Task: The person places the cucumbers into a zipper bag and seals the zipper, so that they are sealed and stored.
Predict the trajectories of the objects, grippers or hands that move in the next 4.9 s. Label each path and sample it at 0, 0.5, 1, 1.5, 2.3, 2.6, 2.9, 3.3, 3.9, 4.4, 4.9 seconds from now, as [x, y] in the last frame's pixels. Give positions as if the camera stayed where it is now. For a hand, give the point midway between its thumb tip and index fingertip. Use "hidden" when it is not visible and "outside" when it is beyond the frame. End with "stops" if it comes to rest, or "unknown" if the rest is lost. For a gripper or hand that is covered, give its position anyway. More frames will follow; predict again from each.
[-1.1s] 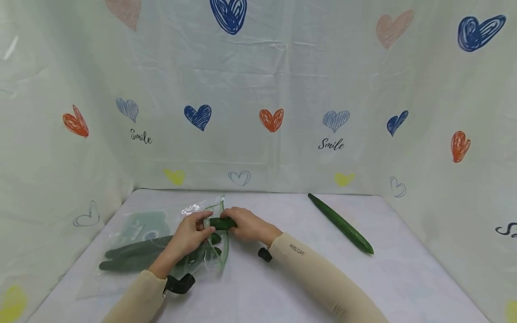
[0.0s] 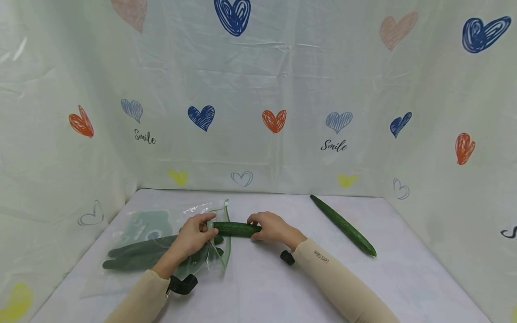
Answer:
thick green cucumber: [221, 229] [218, 228] [200, 227] [197, 228] [198, 228] [196, 227] [187, 228] [179, 228] [173, 229] [170, 230] [169, 230]
right hand: [246, 234] [245, 231] [223, 228] [226, 232] [233, 233] [230, 230] [222, 228] [215, 227] stops

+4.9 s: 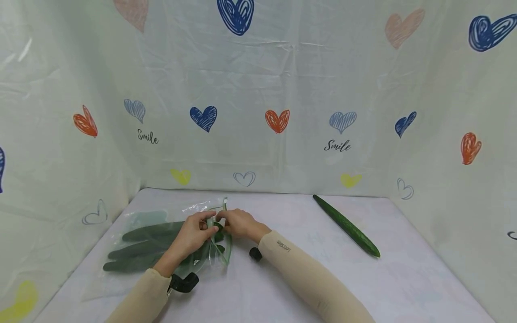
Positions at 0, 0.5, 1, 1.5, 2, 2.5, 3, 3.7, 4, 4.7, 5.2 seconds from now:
slender green cucumber: [347, 225] [347, 225] [347, 225] [347, 225] [347, 224] [348, 224] [348, 224] [328, 221] [301, 222] [269, 222] [255, 222]
right hand: [216, 227] [247, 227] [298, 227] [329, 223] [343, 226] [347, 229] [348, 229] [328, 225] [302, 226] [272, 227] [264, 226]

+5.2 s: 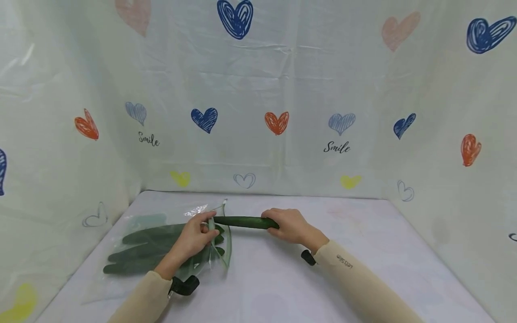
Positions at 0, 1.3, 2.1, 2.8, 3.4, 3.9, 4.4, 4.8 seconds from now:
slender green cucumber: [254, 223] [220, 218] [218, 221] [214, 219] [196, 220] [196, 220] [192, 220] [186, 220]
right hand: [263, 226] [228, 222] [238, 223] [238, 221] [223, 223] [229, 225] [226, 220] [219, 220]

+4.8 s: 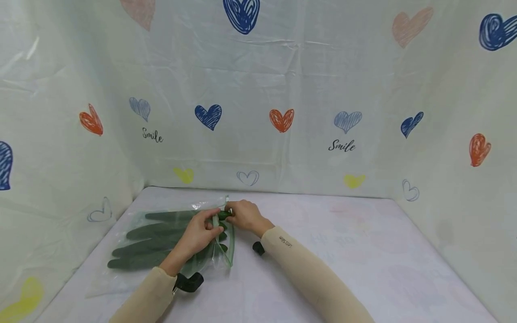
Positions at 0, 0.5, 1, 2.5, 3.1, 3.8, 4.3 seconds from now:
left hand: [218, 220] [217, 221] [217, 220] [217, 220] [213, 203] [218, 199] [220, 200]
right hand: [222, 217] [222, 221] [219, 223] [221, 204] stops

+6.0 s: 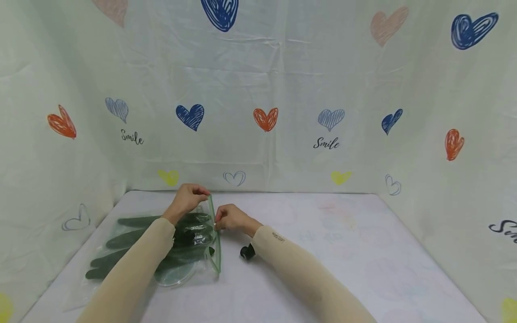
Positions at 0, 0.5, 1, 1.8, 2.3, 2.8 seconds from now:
right hand: [212, 228] [214, 241] [214, 252] [209, 285] stops

